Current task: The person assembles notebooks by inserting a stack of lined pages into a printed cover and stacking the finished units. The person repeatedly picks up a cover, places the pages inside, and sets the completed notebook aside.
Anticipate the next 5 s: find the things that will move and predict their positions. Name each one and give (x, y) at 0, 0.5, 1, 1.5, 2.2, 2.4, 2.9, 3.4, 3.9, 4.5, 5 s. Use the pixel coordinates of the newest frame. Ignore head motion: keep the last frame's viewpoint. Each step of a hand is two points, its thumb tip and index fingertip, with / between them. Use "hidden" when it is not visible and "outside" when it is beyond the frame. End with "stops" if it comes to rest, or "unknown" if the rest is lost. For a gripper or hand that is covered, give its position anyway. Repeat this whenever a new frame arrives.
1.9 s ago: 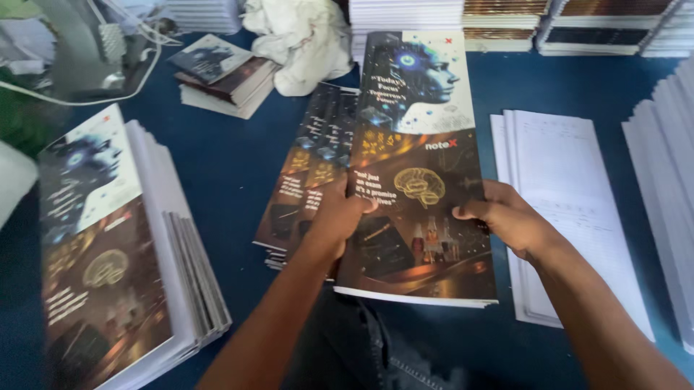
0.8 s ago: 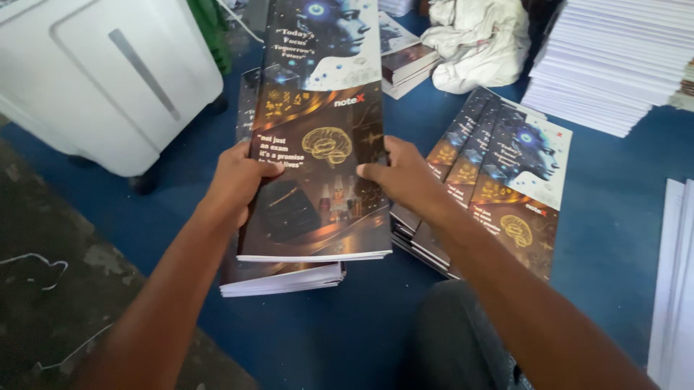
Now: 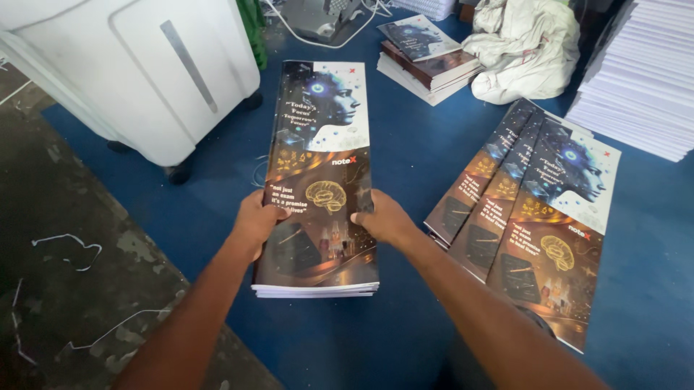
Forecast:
left hand: (288, 210)/(289, 198) (289, 211)/(266, 202) (287, 215)/(286, 212) (289, 218)/(267, 207) (446, 174)/(423, 130) (525, 180)/(513, 140) (674, 276)/(665, 258) outside outside outside outside
right hand: (353, 217)/(360, 199) (359, 215)/(372, 202) (355, 219)/(364, 211) (355, 225)/(366, 210) (520, 216)/(513, 204) (581, 241)/(570, 238) outside outside outside outside outside

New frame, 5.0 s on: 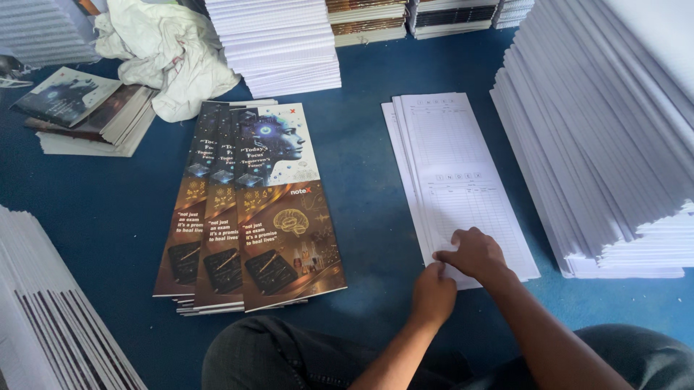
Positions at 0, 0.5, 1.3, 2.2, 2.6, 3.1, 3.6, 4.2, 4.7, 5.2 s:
folded set of white lined pages: (459, 183) (456, 183) (453, 180) (434, 186) (431, 187) (426, 186) (428, 187) (430, 189) stops
left hand: (446, 276)/(443, 261) (448, 259)/(449, 256) (413, 252)/(418, 245) (432, 216)/(433, 223) (414, 220)/(421, 221) (410, 217)/(418, 223) (410, 218)/(417, 225) (412, 219)/(419, 224) (414, 219)/(422, 223) (430, 220)/(432, 230)
right hand: (433, 255)/(456, 244) (451, 238)/(456, 241) (488, 225)/(502, 223) (423, 242)/(428, 221) (423, 221)/(436, 216) (434, 206)/(443, 210) (436, 203)/(446, 213) (435, 205)/(446, 214) (434, 205)/(446, 215) (449, 201)/(445, 216)

